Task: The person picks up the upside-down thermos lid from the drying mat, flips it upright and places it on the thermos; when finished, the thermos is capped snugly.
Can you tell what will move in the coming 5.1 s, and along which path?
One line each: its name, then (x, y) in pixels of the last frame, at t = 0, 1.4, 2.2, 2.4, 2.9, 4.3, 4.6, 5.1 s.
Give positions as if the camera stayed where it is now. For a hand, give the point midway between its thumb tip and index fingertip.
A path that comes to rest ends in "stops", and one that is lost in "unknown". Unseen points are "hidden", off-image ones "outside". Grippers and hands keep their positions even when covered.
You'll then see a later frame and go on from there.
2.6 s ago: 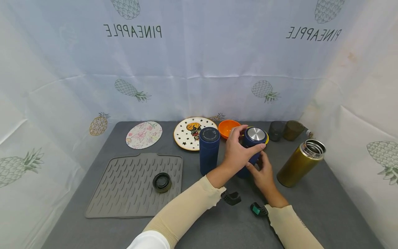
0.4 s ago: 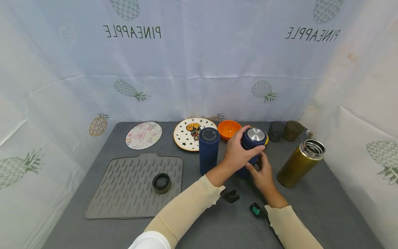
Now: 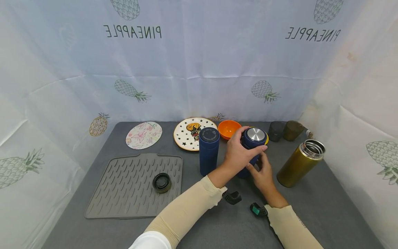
left hand: (259, 137) (257, 137) (259, 133) (258, 135) (219, 140) (162, 175) (161, 176) (163, 180)
right hand: (252, 156) (253, 157) (255, 154) (257, 154) (266, 162) (316, 168) (309, 167) (306, 167)

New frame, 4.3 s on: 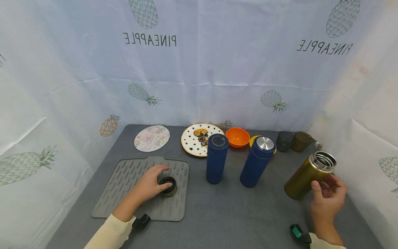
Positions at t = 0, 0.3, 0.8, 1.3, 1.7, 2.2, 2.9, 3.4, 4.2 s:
gold thermos lid: (168, 186) (168, 186) (168, 186) (170, 185) (171, 184) (174, 172) (189, 164) (207, 162) (242, 167)
left hand: (169, 178) (168, 179) (170, 183) (173, 189) (173, 185) (177, 174) (194, 167) (212, 163) (248, 169)
right hand: (326, 179) (318, 178) stops

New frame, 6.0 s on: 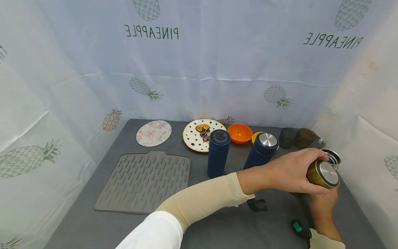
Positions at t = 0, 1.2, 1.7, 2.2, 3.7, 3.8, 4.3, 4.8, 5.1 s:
gold thermos lid: (323, 174) (335, 154) (338, 155) (333, 154) (332, 158) (333, 158) (333, 157) (331, 156) (330, 157)
left hand: (332, 178) (346, 156) (348, 155) (343, 155) (334, 156) (334, 156) (341, 155) (337, 153) (332, 157)

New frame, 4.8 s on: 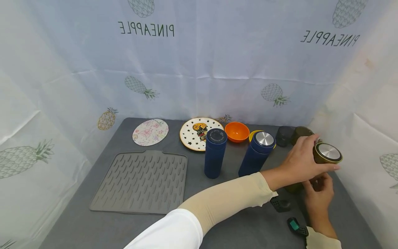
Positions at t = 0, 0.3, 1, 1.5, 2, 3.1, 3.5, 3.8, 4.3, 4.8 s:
left hand: (333, 151) (327, 155) (334, 155) (337, 155) (328, 153) (336, 154) (328, 153) (325, 153) (335, 155) (326, 153)

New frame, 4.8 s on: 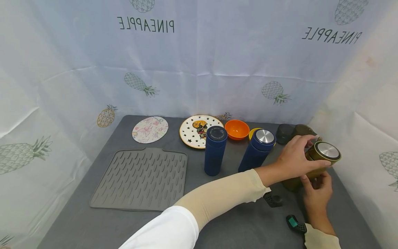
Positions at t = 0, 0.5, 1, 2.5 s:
left hand: (326, 151) (328, 154) (337, 154) (319, 155)
right hand: (314, 171) (313, 171) (312, 171) (306, 167)

